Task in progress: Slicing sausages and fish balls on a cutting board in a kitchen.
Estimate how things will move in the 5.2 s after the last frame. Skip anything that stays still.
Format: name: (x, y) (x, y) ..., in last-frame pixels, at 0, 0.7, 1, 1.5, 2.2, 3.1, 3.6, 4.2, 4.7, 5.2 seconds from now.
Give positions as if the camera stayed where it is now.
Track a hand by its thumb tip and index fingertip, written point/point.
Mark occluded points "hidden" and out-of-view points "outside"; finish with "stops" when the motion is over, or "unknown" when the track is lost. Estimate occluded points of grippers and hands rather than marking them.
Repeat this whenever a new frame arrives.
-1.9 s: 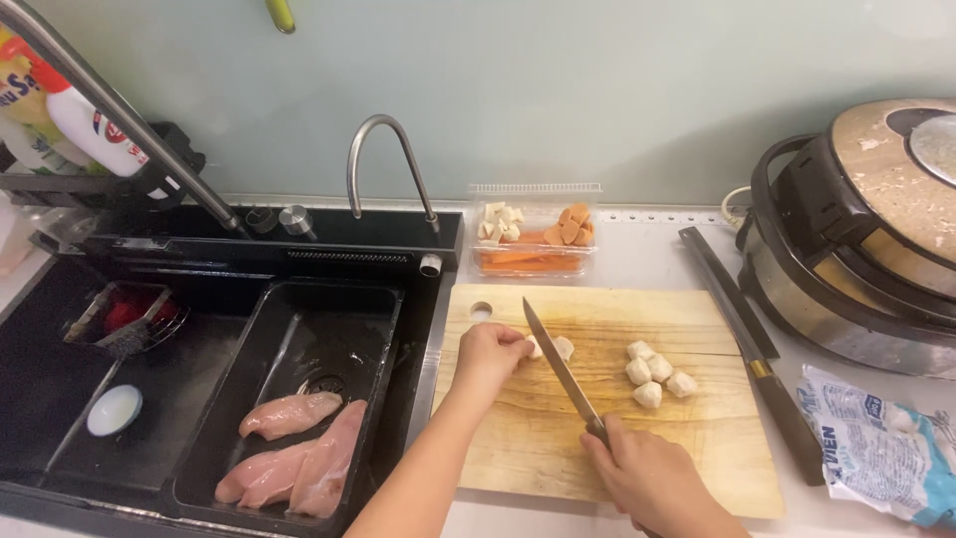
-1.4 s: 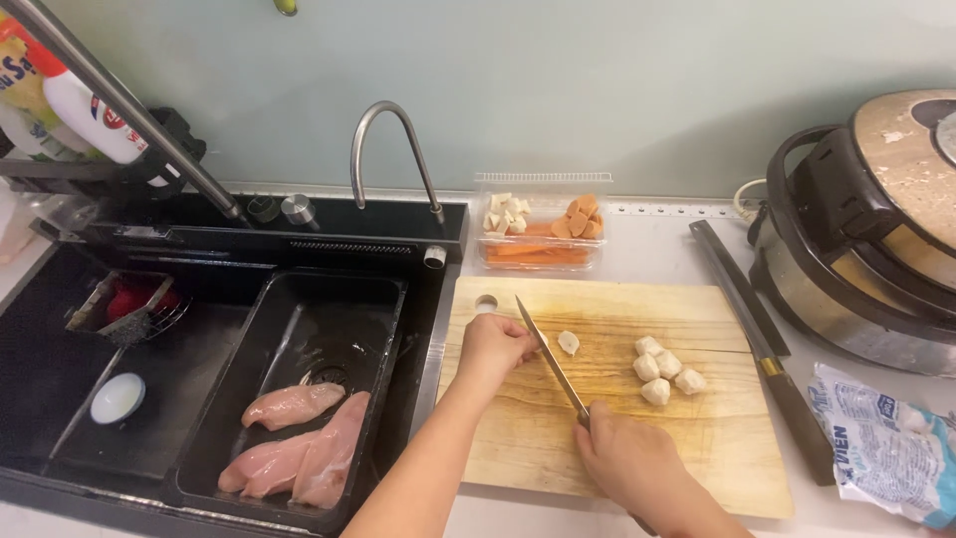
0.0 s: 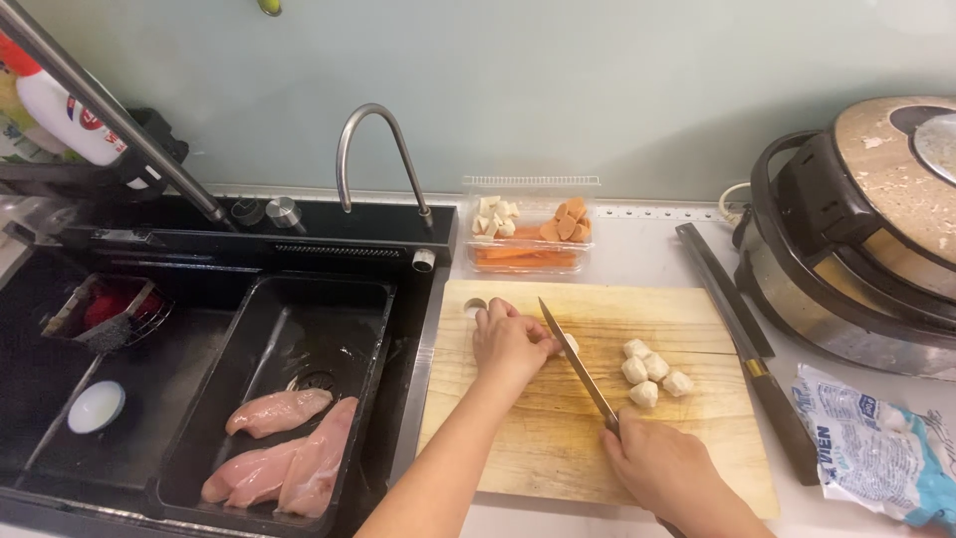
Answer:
kitchen knife with steel blade: (596, 395) (635, 387) (637, 379) (583, 371) (681, 354) (675, 345) (638, 372) (598, 379) (588, 383) (595, 403)
white fish ball: (565, 345) (573, 337) (573, 340) (539, 335) hidden hidden hidden hidden hidden hidden
white fish ball: (635, 350) (635, 350) (635, 350) (635, 350) (635, 350) (638, 361) (570, 337) (559, 341) (562, 342) (566, 350)
white fish ball: (644, 395) (644, 395) (644, 395) (644, 395) (644, 395) (644, 395) (647, 429) (662, 400) stops
left hand: (562, 346)/(544, 348) (573, 336)/(558, 322) (571, 348)/(577, 344) (519, 301)/(555, 291) (540, 225)/(546, 217) (631, 375)/(639, 360) (569, 349)/(572, 322) (562, 346)/(550, 347) (558, 346)/(548, 351) (554, 344)/(541, 347)
right hand: (605, 432)/(631, 436) (638, 422)/(652, 448) (638, 416)/(648, 437) (595, 413)/(604, 432) (683, 400)/(682, 417) (646, 385)/(676, 394) (615, 435)/(648, 409) (615, 417)/(628, 414) (599, 423)/(622, 430) (609, 437)/(628, 445)

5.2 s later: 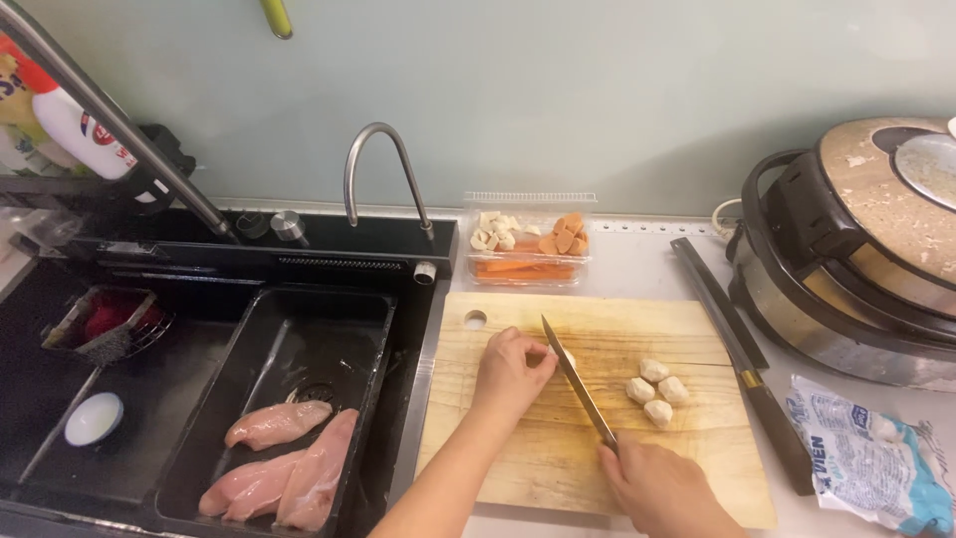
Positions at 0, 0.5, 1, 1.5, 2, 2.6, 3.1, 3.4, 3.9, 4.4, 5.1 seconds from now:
kitchen knife with steel blade: (593, 414) (583, 407) (575, 406) (601, 417) (627, 408) (615, 409) (630, 436) (644, 399) (645, 382) (627, 383) (709, 368)
white fish ball: (565, 360) (562, 362) (558, 363) (567, 364) (587, 372) (588, 373) (572, 357) (598, 373) (584, 390) (560, 353) hidden
left hand: (553, 354)/(540, 357) (543, 352)/(530, 359) (538, 359)/(523, 364) (535, 356)/(529, 358) (584, 368)/(572, 366) (584, 370)/(573, 371) (574, 355)/(562, 356) (590, 363)/(576, 334) (585, 386)/(585, 374) (558, 365)/(566, 365) (638, 373)/(645, 350)
right hand: (607, 447)/(626, 456) (594, 442)/(610, 458) (582, 441)/(607, 452) (614, 458)/(637, 473) (634, 448)/(648, 465) (621, 444)/(641, 471) (641, 476)/(665, 495) (643, 429)/(653, 457) (648, 418)/(653, 433) (635, 435)/(634, 421) (697, 394)/(700, 413)

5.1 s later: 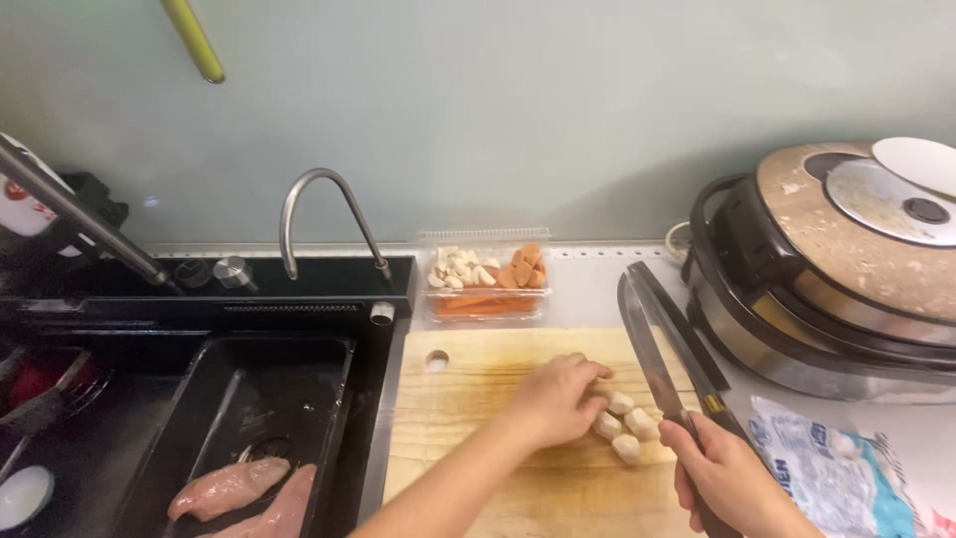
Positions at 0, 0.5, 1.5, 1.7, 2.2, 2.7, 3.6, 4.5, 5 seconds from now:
kitchen knife with steel blade: (668, 398) (651, 420) (556, 432) (554, 435) (561, 446) (566, 455) (540, 443) (590, 441) (585, 447)
white fish ball: (618, 402) (552, 377) (522, 383) (522, 385) (530, 395) (528, 391) (523, 401) (545, 409) (552, 403)
left hand: (600, 406)/(606, 382) (562, 379)/(547, 374) (526, 381)/(516, 390) (525, 380)/(517, 394) (524, 386)/(512, 379) (523, 393)/(514, 379) (503, 381)/(497, 383) (538, 402)/(528, 391) (552, 400)/(535, 399)
right hand: (658, 426)/(662, 444) (646, 452)/(652, 470) (563, 475)/(584, 482) (557, 472)/(578, 483) (562, 472)/(583, 484) (568, 480)/(590, 509) (545, 475)/(568, 490) (593, 475)/(607, 498) (589, 484)/(615, 503)

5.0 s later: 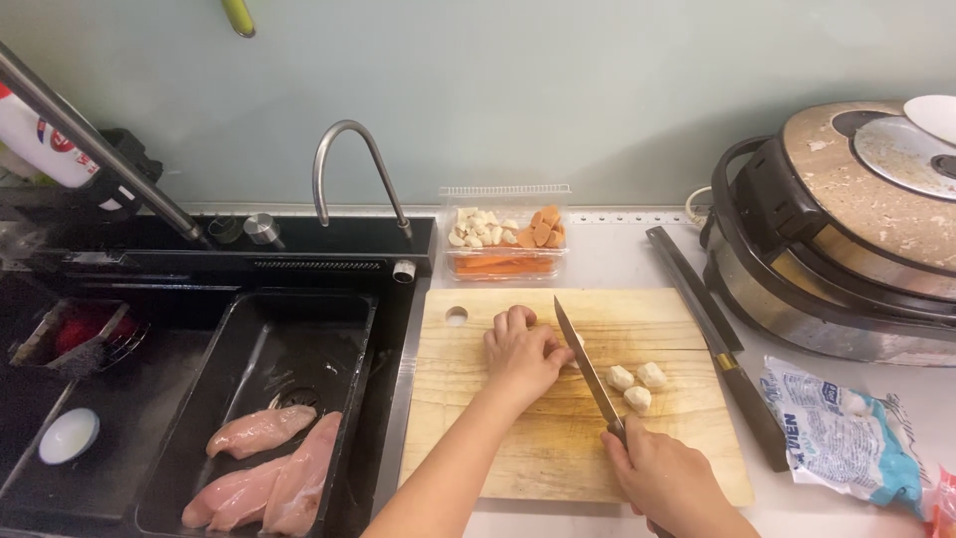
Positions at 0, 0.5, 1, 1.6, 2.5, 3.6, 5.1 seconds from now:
kitchen knife with steel blade: (603, 402) (594, 396) (639, 373) (614, 364) (684, 358) (572, 399) (551, 401)
white fish ball: (572, 359) (572, 343) (579, 344) (553, 338) hidden hidden hidden
white fish ball: (620, 378) (620, 378) (620, 378) (621, 379) (622, 381) (540, 349) (522, 351)
left hand: (571, 357)/(554, 356) (564, 353)/(548, 352) (597, 361)/(578, 328) (554, 340)/(552, 333) (613, 392)/(633, 372) (542, 343)/(528, 351) (507, 336)/(506, 338)
right hand: (607, 436)/(631, 454) (595, 418)/(617, 432) (633, 389)/(635, 403) (617, 401)/(626, 415) (673, 376)/(679, 390) (570, 420)/(581, 440) (556, 431)/(582, 445)

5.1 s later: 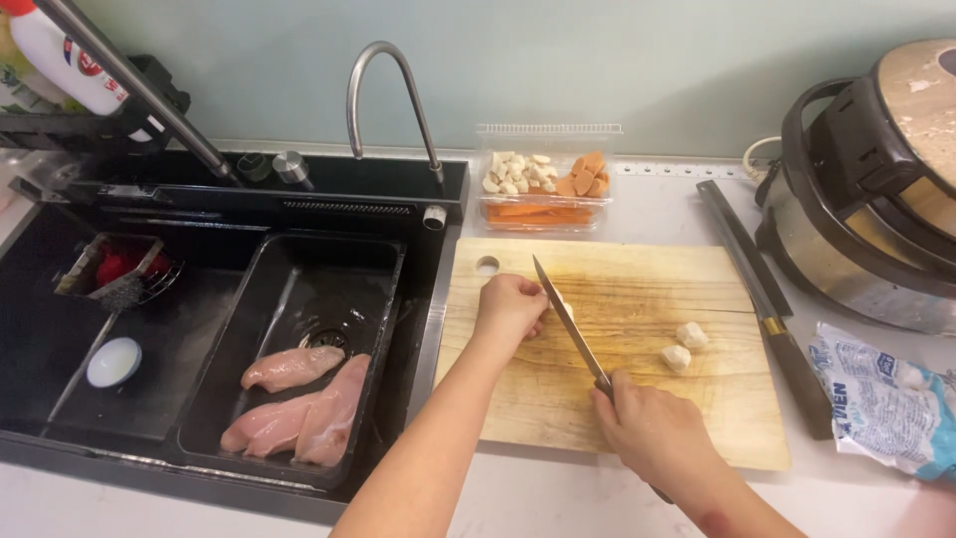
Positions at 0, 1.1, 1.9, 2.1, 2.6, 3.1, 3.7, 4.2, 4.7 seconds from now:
kitchen knife with steel blade: (592, 363) (601, 364) (644, 357) (640, 367) (626, 378) (619, 373) (660, 368) (646, 376) (633, 375)
white fish ball: (560, 311) (572, 300) (601, 296) (597, 321) (576, 334) (564, 305) (585, 312) (593, 318) (593, 316)
left hand: (546, 295)/(544, 298) (568, 296)/(553, 300) (568, 282)/(571, 265) (578, 319)/(619, 306) (565, 348)/(585, 334) (574, 302)/(577, 299) (590, 308)/(576, 303) (596, 310)/(590, 314) (599, 321)/(589, 319)
right hand: (596, 393)/(622, 409) (601, 380)/(622, 390) (655, 393)/(671, 384) (658, 395)/(678, 380) (645, 405)/(658, 389) (645, 405)/(660, 390) (657, 391)/(663, 410) (643, 397)/(654, 425) (630, 387)/(632, 415)

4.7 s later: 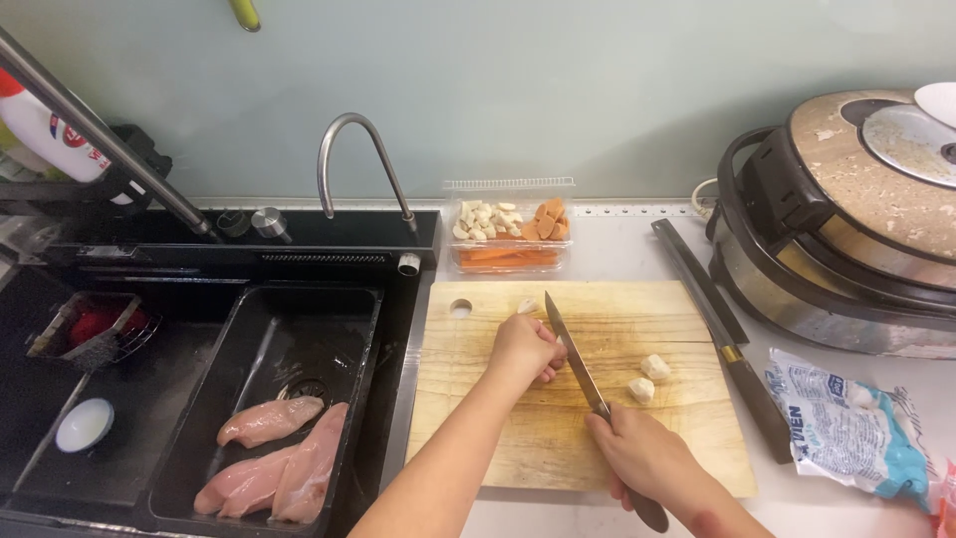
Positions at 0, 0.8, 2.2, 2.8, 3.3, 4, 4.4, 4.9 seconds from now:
kitchen knife with steel blade: (596, 402) (627, 395) (649, 364) (643, 363) (706, 345) (612, 376) (594, 391) (584, 391)
white fish ball: (559, 347) (568, 336) hidden (495, 212) hidden hidden hidden hidden
white fish ball: (641, 390) (641, 390) (641, 390) (641, 390) (641, 390) (551, 339) stops
left hand: (565, 350)/(555, 349) (568, 352)/(571, 336) (516, 229)/(518, 218) (504, 231)/(496, 216) (563, 263)/(556, 236) (555, 344)/(550, 334) stops
right hand: (593, 415)/(598, 442) (612, 412)/(622, 439) (658, 405)/(653, 415) (644, 399)/(643, 413) (696, 365)/(698, 384) (617, 406)/(620, 430) (605, 420)/(621, 433) (582, 400)/(599, 431)

